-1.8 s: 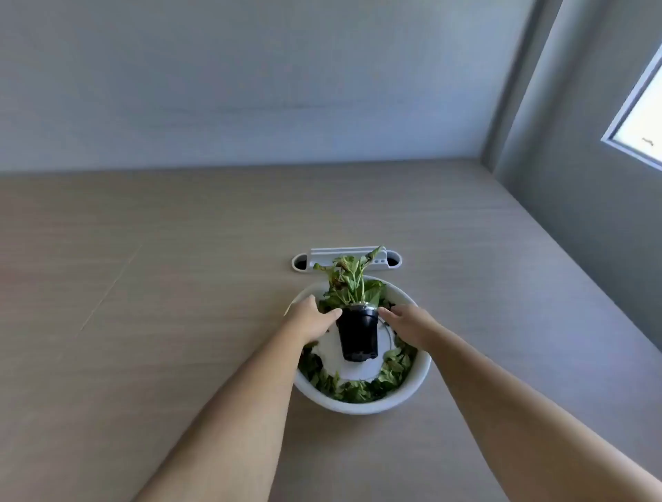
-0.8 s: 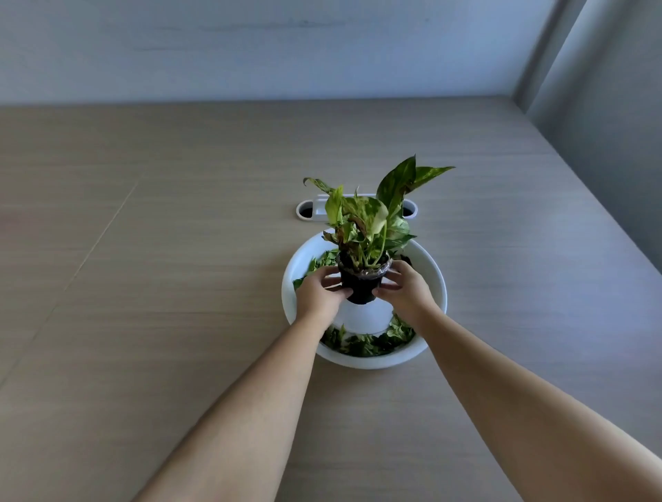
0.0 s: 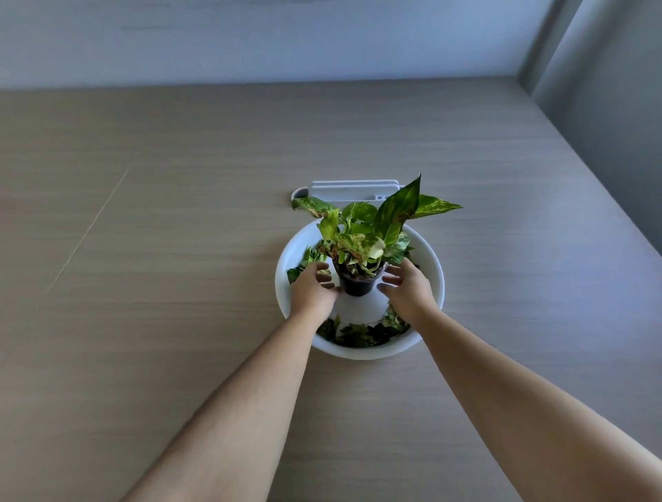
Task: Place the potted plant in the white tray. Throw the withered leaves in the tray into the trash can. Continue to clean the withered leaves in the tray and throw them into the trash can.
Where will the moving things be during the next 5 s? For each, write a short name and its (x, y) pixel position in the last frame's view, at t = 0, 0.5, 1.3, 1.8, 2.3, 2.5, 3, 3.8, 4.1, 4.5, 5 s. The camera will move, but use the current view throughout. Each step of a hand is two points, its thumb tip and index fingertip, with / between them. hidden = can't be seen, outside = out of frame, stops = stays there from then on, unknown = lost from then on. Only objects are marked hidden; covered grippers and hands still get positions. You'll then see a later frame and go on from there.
small bunch of withered leaves: (348, 334) (361, 333) (369, 317) outside outside outside outside hidden hidden hidden hidden
small bunch of withered leaves: (372, 334) (377, 330) (414, 302) outside outside outside outside hidden hidden hidden hidden
small bunch of withered leaves: hidden hidden hidden hidden hidden hidden hidden hidden (392, 346) (392, 346) (371, 332)
left hand: (343, 285)/(330, 270) (362, 337)/(353, 326) (358, 313)/(369, 316) outside outside outside outside outside (487, 376)/(475, 361) (344, 345)/(353, 311) (336, 329)/(352, 326)
right hand: (381, 284)/(384, 267) (376, 328)/(386, 319) (419, 309)/(406, 306) outside outside outside outside outside (627, 400)/(608, 389) (410, 331)/(404, 319) (372, 333)/(376, 314)

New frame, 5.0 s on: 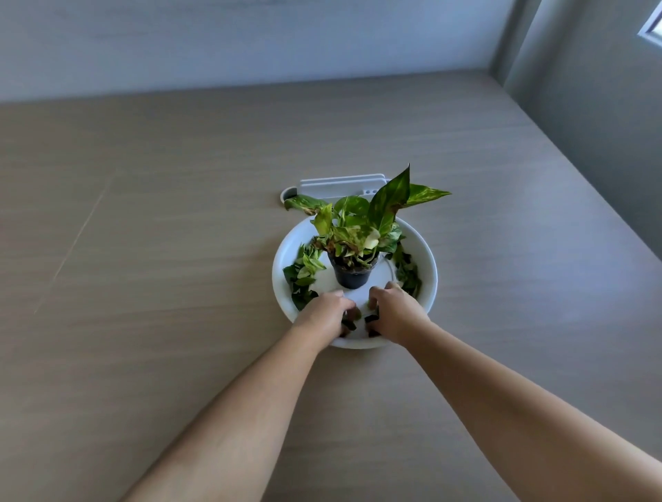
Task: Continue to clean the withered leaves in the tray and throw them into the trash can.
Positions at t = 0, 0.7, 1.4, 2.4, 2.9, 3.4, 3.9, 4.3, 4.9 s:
small bunch of withered leaves: (349, 322) (353, 317) (345, 329) (322, 310) (522, 323) outside outside outside hidden
small bunch of withered leaves: (371, 321) (373, 305) (372, 330) (501, 334) (589, 337) outside outside outside hidden
left hand: (336, 321)/(351, 317) (342, 312)/(355, 314) (343, 330)/(340, 326) (323, 317)/(323, 309) (509, 331)/(520, 325) outside outside outside outside
right hand: (371, 323)/(374, 304) (387, 303)/(365, 291) (381, 322)/(376, 318) (384, 309)/(380, 311) (587, 336)/(590, 334) outside outside outside outside

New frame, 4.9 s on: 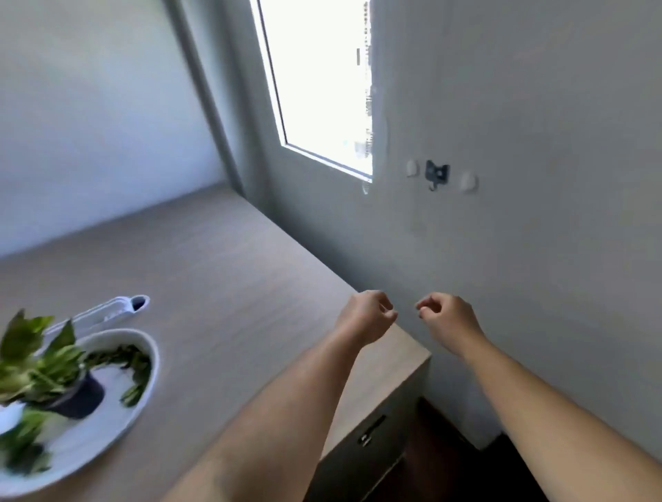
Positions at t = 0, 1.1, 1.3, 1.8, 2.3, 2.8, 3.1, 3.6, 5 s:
green plant in black pot: (47, 375) (47, 375) (51, 370) (55, 362) stops
round white tray: (67, 411) (71, 407) (76, 406) (79, 398) stops
small bunch of withered leaves: hidden outside outside outside outside (61, 445) (41, 435) (114, 403) (576, 486)
small bunch of withered leaves: hidden (26, 463) (26, 463) (26, 463) (26, 463) (91, 431) (77, 415) (155, 376) (591, 499)
left hand: (395, 307)/(391, 308) (30, 490)/(45, 471) outside/(27, 468) (32, 481)/(38, 465) (54, 451)/(62, 430) (58, 449)/(71, 439) (42, 441)/(46, 436) (118, 406)/(119, 405) (578, 472)/(570, 461)
right hand: (423, 310)/(413, 311) (115, 439)/(110, 433) (84, 465)/(77, 456) (112, 436)/(97, 440) (105, 407)/(90, 416) (113, 418)/(108, 425) (102, 401)/(92, 409) (173, 374)/(159, 375) outside

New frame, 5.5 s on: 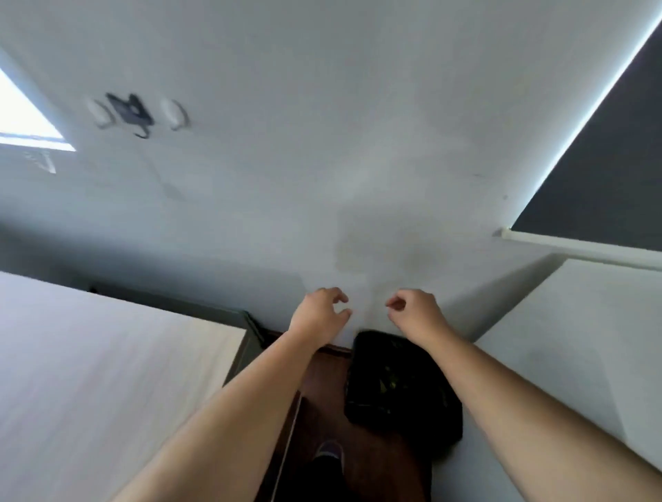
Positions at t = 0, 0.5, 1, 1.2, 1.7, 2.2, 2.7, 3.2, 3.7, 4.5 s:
small bunch of withered leaves: outside outside outside outside outside outside outside outside (345, 339) (395, 353)
small bunch of withered leaves: outside outside outside outside outside outside outside outside (417, 329) hidden
left hand: (350, 309)/(347, 299) outside outside outside outside outside outside outside (340, 345)/(339, 342) (388, 349)/(384, 336)
right hand: (391, 314)/(386, 308) outside outside outside outside outside outside outside (419, 350)/(411, 348) (441, 359)/(432, 354)

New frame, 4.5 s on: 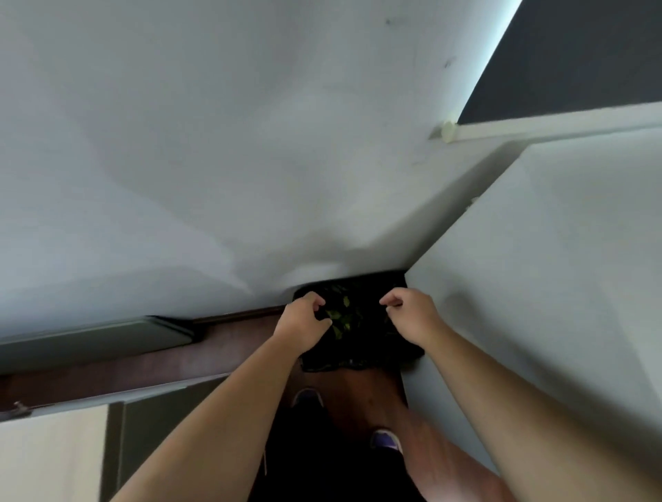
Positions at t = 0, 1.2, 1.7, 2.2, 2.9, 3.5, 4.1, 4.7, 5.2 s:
small bunch of withered leaves: hidden hidden hidden hidden hidden hidden hidden outside (367, 328)

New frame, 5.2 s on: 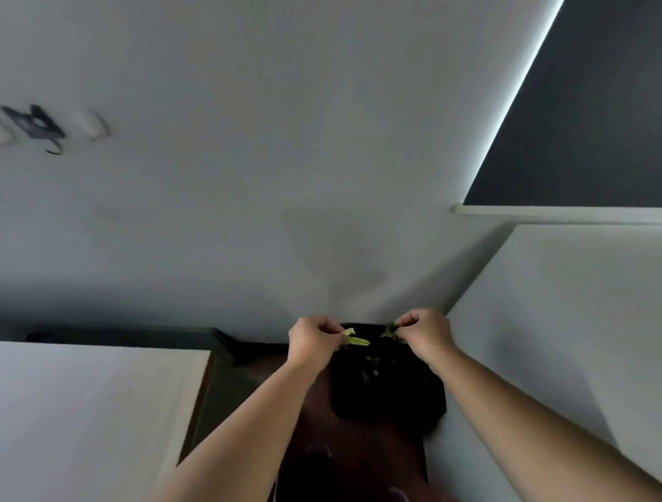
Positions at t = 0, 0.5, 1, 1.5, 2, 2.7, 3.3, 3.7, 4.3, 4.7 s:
small bunch of withered leaves: (354, 338) (377, 339) hidden hidden hidden hidden hidden hidden hidden hidden
small bunch of withered leaves: (391, 332) (389, 348) hidden hidden hidden hidden hidden hidden hidden hidden
light green leaf scraps: outside outside outside outside outside outside outside outside (374, 346) (379, 343)
light green leaf scraps: outside outside outside outside outside outside outside outside (416, 345) (401, 346)
left hand: (347, 336)/(343, 335) (378, 324)/(372, 321) (269, 291)/(267, 290) outside outside outside unknown
right hand: (398, 335)/(393, 331) (418, 335)/(412, 330) (319, 285)/(311, 286) outside outside outside outside outside (416, 345)/(418, 344) (407, 340)/(407, 338)

